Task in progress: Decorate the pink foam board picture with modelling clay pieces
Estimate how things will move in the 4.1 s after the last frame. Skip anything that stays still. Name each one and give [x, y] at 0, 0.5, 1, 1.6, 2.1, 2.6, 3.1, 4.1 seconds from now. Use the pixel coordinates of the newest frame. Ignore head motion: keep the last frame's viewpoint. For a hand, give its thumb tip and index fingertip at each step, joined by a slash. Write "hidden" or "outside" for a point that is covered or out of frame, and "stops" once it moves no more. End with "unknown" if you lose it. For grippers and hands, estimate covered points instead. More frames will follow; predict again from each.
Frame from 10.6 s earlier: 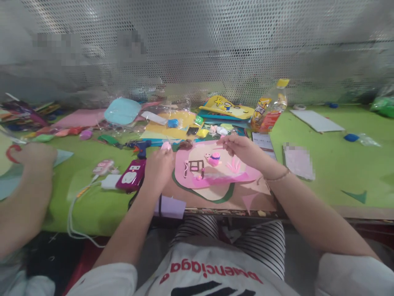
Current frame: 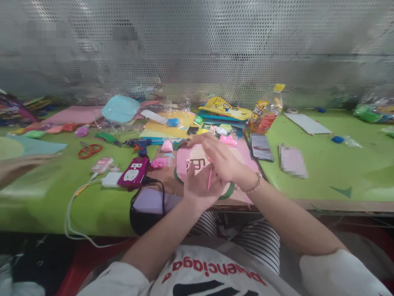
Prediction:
small strip of pink clay: [210, 178] [213, 190] [217, 202] [218, 209] [214, 183] [212, 161] [204, 169] [202, 170]
right hand: [202, 148]/[187, 152] [177, 205]/[161, 191] [211, 184]/[191, 177] [222, 203]/[216, 199] [219, 179]/[216, 179] [216, 159]/[214, 163] [212, 164]/[210, 169] [207, 163]/[204, 167]

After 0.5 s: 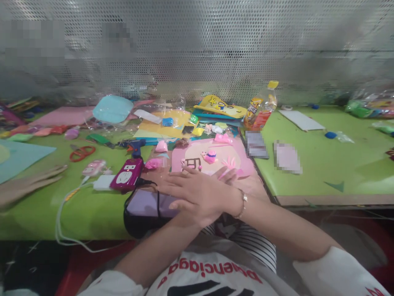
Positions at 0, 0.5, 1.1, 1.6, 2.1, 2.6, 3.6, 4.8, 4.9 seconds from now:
small strip of pink clay: [208, 191] [211, 203] [213, 210] [208, 184] [206, 161] [199, 169] stops
right hand: [171, 207]/[154, 194] [204, 186]/[185, 178] [217, 204]/[211, 200] [213, 179]/[211, 179] [211, 159]/[209, 163] [206, 164]/[205, 169] [202, 163]/[199, 168] stops

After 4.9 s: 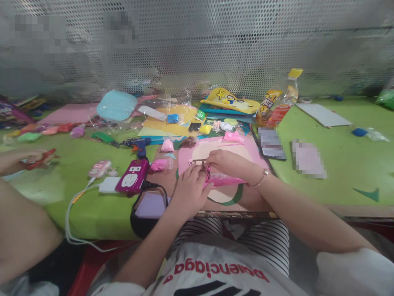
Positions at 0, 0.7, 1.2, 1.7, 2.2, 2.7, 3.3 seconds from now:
left hand: [210, 184]/[207, 173] [209, 185]/[208, 172] [210, 176]/[209, 166] [213, 177]/[211, 165] [212, 176]/[211, 166] [209, 172]/[207, 166] [206, 173]/[208, 167]
right hand: [211, 164]/[208, 169] [212, 164]/[211, 165] [216, 164]/[216, 168] stops

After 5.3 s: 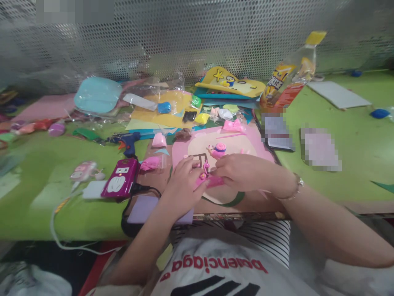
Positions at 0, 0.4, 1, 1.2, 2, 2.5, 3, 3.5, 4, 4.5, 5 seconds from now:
bag of hot pink clay: [151, 164] [151, 164] [151, 164] [151, 164] [151, 164] [151, 164] [158, 162] [160, 159] [199, 150] [202, 160] [201, 168]
left hand: [205, 180]/[206, 175] [204, 180]/[205, 174] [205, 179]/[206, 175] [204, 178]/[205, 173] [204, 179]/[208, 171] [196, 171]/[196, 162] [159, 167]/[159, 153] [160, 164]/[160, 155] [200, 156]/[202, 137] [209, 162]/[207, 153] [200, 147]/[199, 156]

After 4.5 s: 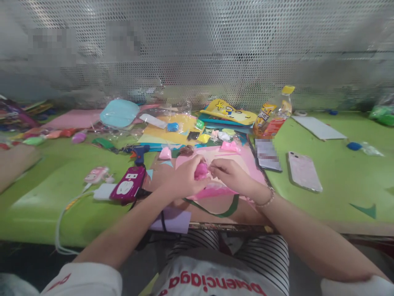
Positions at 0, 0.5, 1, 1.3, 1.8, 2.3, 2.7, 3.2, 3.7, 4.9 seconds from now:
bag of hot pink clay: [202, 171] [201, 176] [201, 178] [201, 180] [183, 164] [175, 162] [169, 161] [162, 160] stops
bag of pale pink clay: [165, 154] [165, 154] [165, 154] [165, 154] [167, 151] [170, 149] [167, 147] [168, 147] [155, 145] [196, 182]
bag of bright pink clay: [230, 147] [230, 147] [230, 147] [230, 147] [230, 147] [226, 147] [227, 144] [230, 143] [235, 141] [219, 193]
left hand: [207, 174]/[206, 167] [201, 160]/[199, 168] [201, 162]/[200, 171] [202, 165]/[201, 172] [186, 153]/[182, 162] [169, 155]/[170, 149] [169, 153]/[169, 147] [172, 143]/[166, 139] [154, 130]/[154, 131] [201, 165]/[200, 173]
right hand: [212, 169]/[217, 177] [209, 170]/[216, 178] [209, 172]/[217, 182] [208, 171]/[214, 179] [225, 147]/[226, 153] [227, 140]/[228, 136] [232, 140]/[233, 139] [234, 141]/[237, 140] [239, 139]/[241, 137] [205, 173]/[212, 184]

